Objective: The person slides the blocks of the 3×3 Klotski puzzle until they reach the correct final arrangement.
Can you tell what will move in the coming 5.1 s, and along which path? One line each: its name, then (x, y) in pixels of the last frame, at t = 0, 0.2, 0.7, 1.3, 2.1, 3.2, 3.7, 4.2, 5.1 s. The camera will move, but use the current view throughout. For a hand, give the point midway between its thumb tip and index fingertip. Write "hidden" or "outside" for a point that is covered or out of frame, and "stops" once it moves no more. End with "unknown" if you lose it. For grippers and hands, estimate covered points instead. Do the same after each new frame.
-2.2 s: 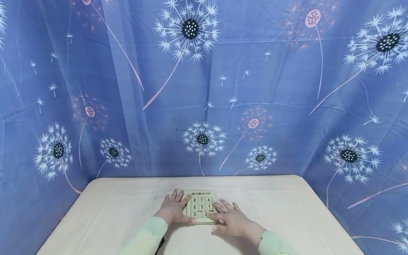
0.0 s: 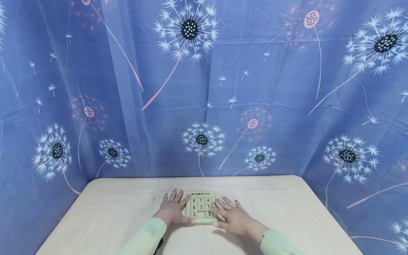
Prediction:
right hand: (213, 216) (208, 215) (202, 220) (200, 222) unknown

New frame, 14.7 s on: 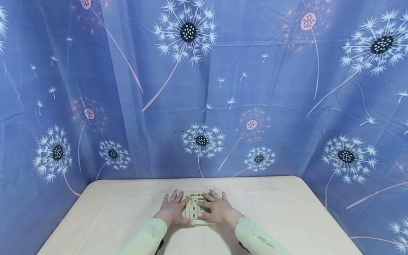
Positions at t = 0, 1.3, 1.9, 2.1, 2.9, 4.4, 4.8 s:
right hand: (199, 209) (200, 207) (209, 205) stops

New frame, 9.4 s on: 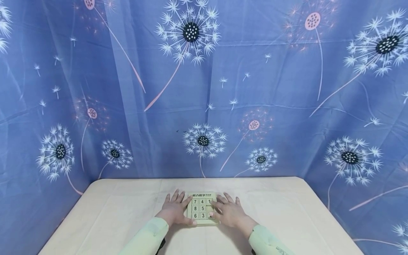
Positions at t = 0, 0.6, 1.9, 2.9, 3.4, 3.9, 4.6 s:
right hand: (212, 208) (213, 207) (216, 223) (215, 225) unknown

